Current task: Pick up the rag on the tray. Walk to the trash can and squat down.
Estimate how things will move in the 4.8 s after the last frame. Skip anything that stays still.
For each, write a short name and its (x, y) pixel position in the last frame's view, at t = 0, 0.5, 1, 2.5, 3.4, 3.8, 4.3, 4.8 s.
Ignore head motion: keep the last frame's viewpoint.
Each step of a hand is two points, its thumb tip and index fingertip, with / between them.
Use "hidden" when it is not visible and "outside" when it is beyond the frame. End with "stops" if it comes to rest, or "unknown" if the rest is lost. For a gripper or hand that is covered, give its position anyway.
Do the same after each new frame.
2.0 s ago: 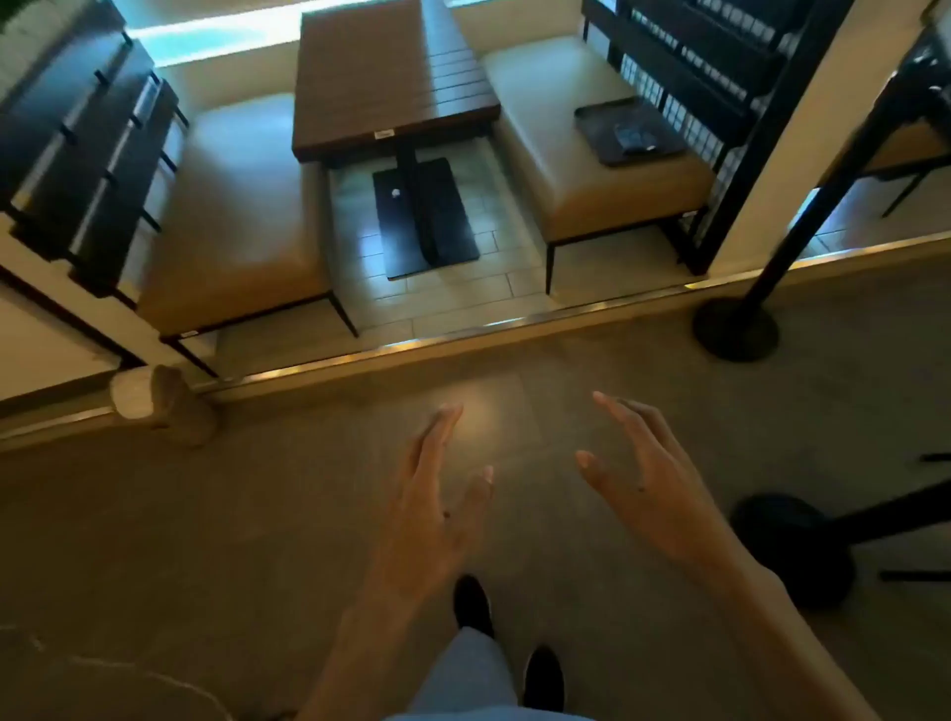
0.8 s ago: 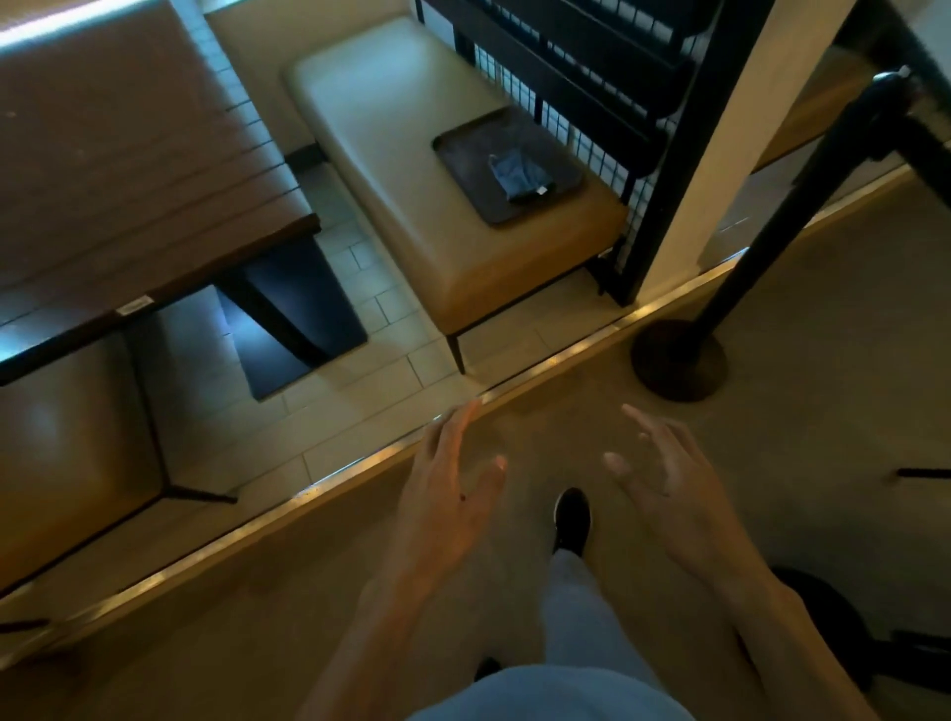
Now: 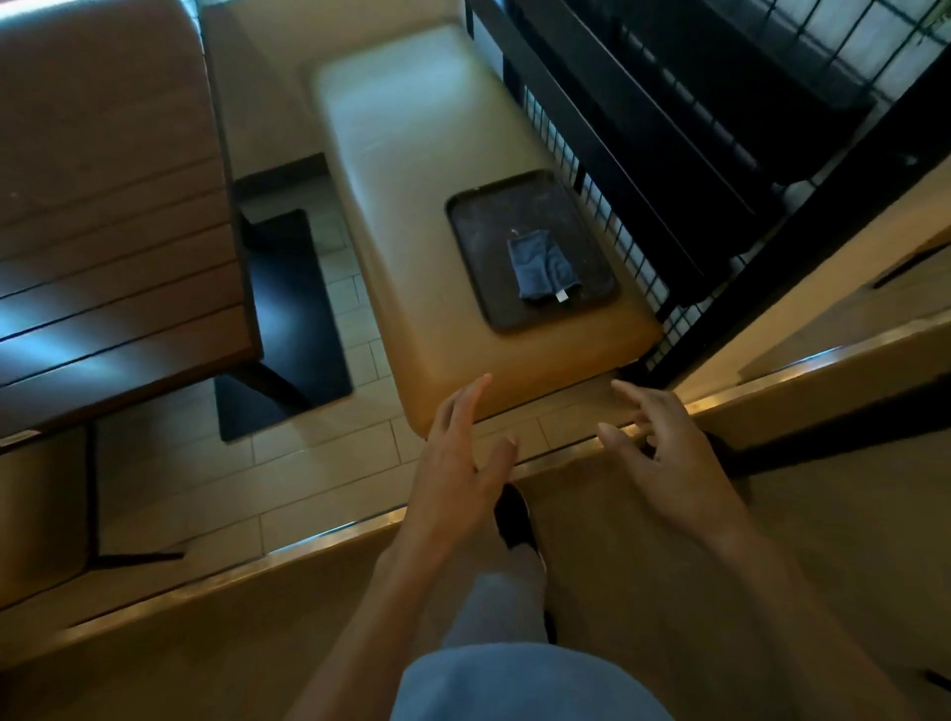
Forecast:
blue rag: (542, 266) (542, 266) (538, 263) (526, 258) (496, 191) (484, 280) (434, 470) (231, 630)
left hand: (514, 433)/(487, 370) (508, 274)/(487, 236) (527, 216)/(515, 198) (518, 218)/(519, 211) (457, 67)/(457, 48) (439, 181)/(432, 155) (344, 448)/(350, 428) outside
right hand: (603, 426)/(615, 377) (557, 275)/(565, 251) (550, 211)/(553, 204) (535, 216)/(526, 211) (506, 70)/(493, 74) (490, 185)/(473, 184) (412, 426)/(396, 429) (65, 685)/(68, 684)

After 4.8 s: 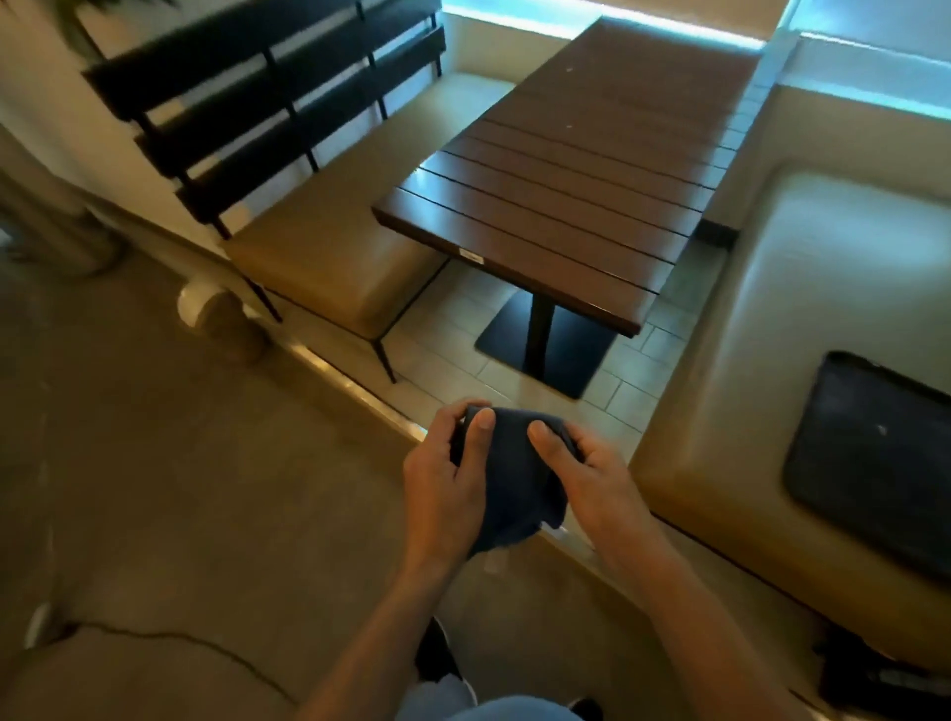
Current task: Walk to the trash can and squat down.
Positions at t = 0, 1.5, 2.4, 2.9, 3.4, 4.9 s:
blue rag: (514, 477) (33, 229) outside outside outside (22, 253)
left hand: (486, 413)/(494, 402) outside/(10, 207) outside outside outside (23, 243)/(27, 246)
right hand: (537, 428)/(522, 426) (29, 198)/(39, 214) outside outside outside (42, 247)/(44, 253)

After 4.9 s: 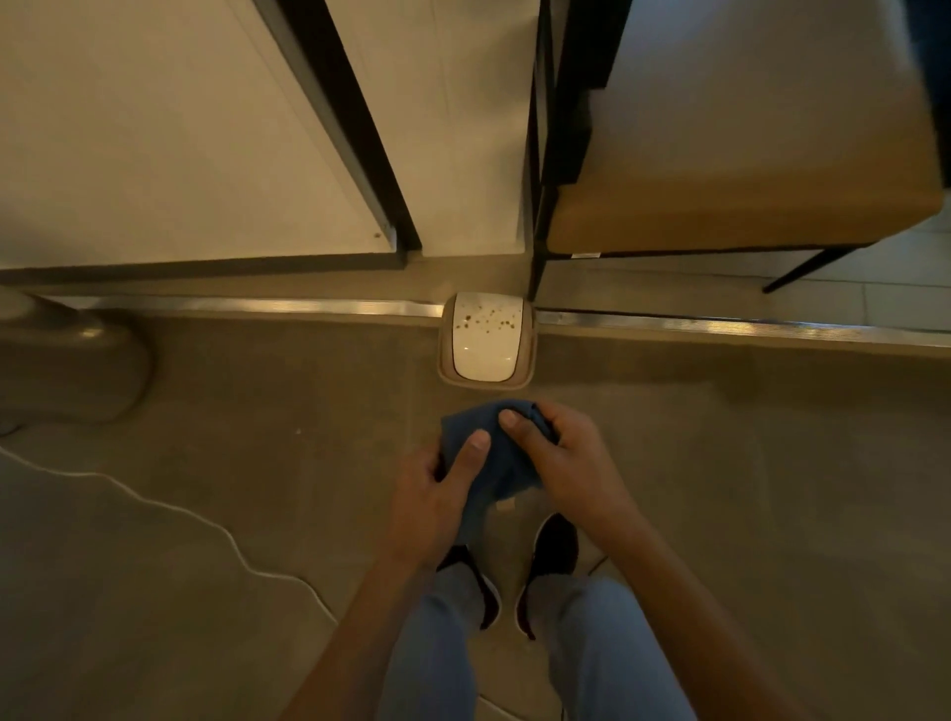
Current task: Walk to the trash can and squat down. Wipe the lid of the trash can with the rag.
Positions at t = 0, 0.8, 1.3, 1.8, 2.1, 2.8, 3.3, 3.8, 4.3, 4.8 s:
blue rag: (490, 458) (482, 411) (428, 354) (454, 343) (455, 342) (455, 333) (453, 340) (456, 335) stops
left hand: (480, 436)/(493, 435) (489, 407)/(473, 385) (424, 355)/(420, 342) (463, 356)/(447, 335) (460, 354)/(445, 333) (446, 308)/(443, 294) (445, 317)/(442, 301) (448, 312)/(446, 297) (452, 308)/(454, 295) (452, 302)/(455, 290)
right hand: (509, 415)/(501, 423) (485, 378)/(480, 373) (509, 317)/(506, 305) (503, 313)/(500, 298) (503, 307)/(497, 297) stops

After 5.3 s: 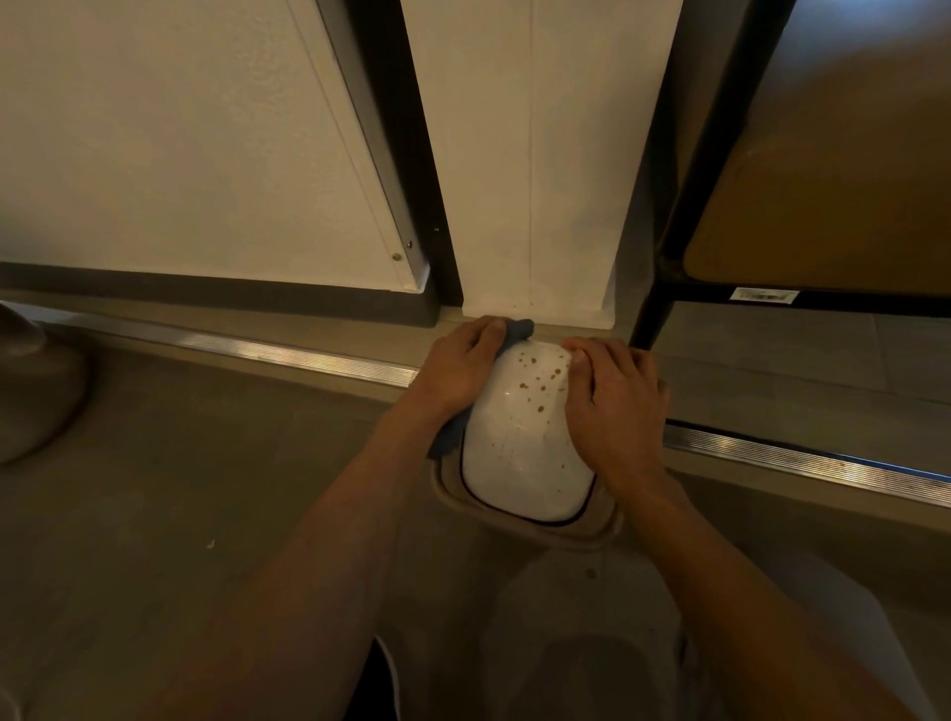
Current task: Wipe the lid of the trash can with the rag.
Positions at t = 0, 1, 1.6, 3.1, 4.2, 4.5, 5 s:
blue rag: (471, 387) (503, 351) (494, 358) (490, 355) (468, 440) (480, 421) (485, 403)
left hand: (500, 321)/(515, 323) (527, 339)/(533, 328) (492, 365)/(503, 343) (499, 355)/(503, 328) (482, 477)/(489, 452) (488, 383)/(488, 354) (481, 377)/(479, 346)

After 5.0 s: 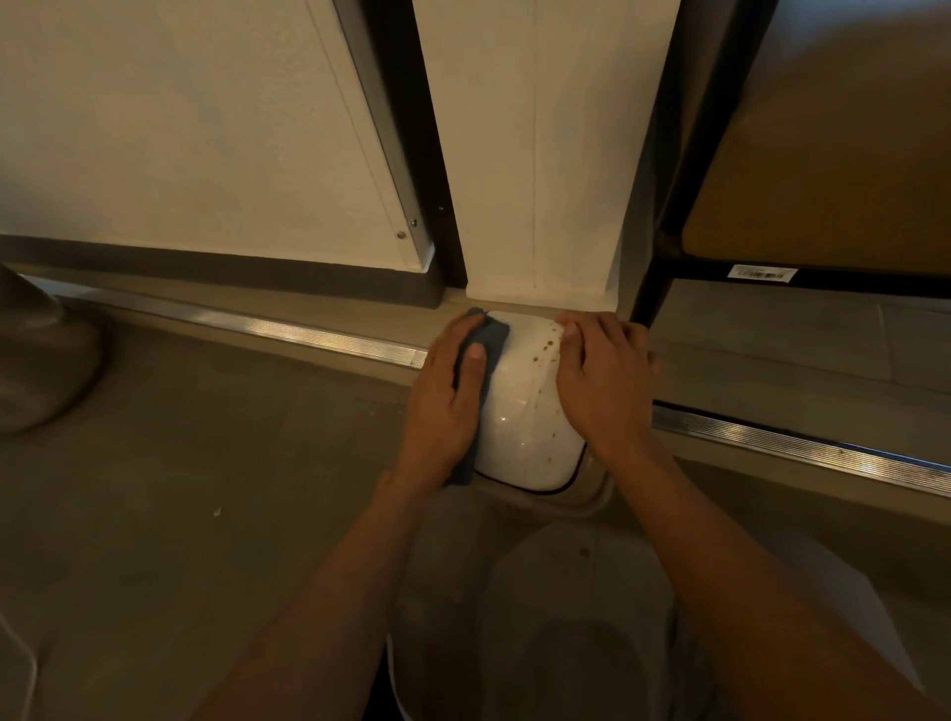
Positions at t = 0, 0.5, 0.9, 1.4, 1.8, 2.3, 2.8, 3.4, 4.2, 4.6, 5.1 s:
blue rag: (481, 375) (498, 358) (502, 358) (495, 352) (489, 355) (490, 356) (512, 327) (489, 354) (497, 354) (478, 367) (488, 361)
left hand: (477, 348)/(477, 319) (498, 368)/(496, 327) (519, 302)/(518, 299) (519, 307)/(524, 303) (526, 300)/(530, 307) (527, 293)/(523, 306) (515, 318)/(513, 302) (502, 294)/(502, 295) (509, 293)/(507, 289) (478, 357)/(470, 324) (511, 380)/(495, 341)

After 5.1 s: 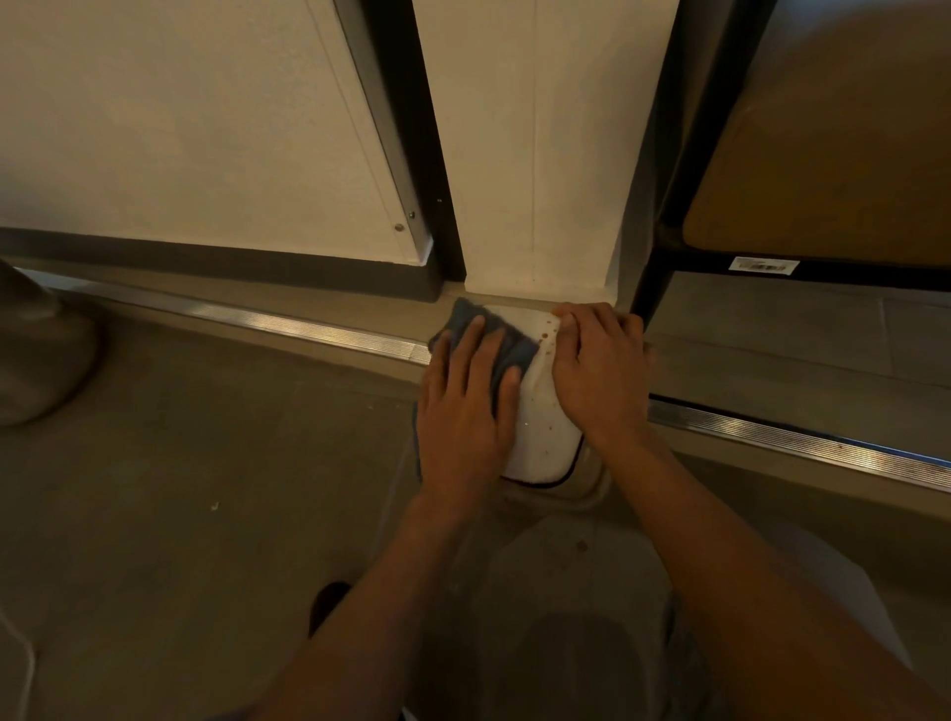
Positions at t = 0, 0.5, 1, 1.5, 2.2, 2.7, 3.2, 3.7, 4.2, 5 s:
blue rag: (484, 354) (490, 349) (491, 353) (526, 313) (518, 302) (520, 302) (510, 305) (479, 328) (480, 333) (519, 304)
left hand: (508, 372)/(492, 334) (509, 287)/(501, 296) (524, 288)/(514, 303) (530, 308)/(531, 297) (527, 290)/(522, 301) (515, 295)/(510, 298) (506, 296)/(509, 293) (481, 303)/(482, 295) (489, 298)/(491, 297) (513, 287)/(505, 314)

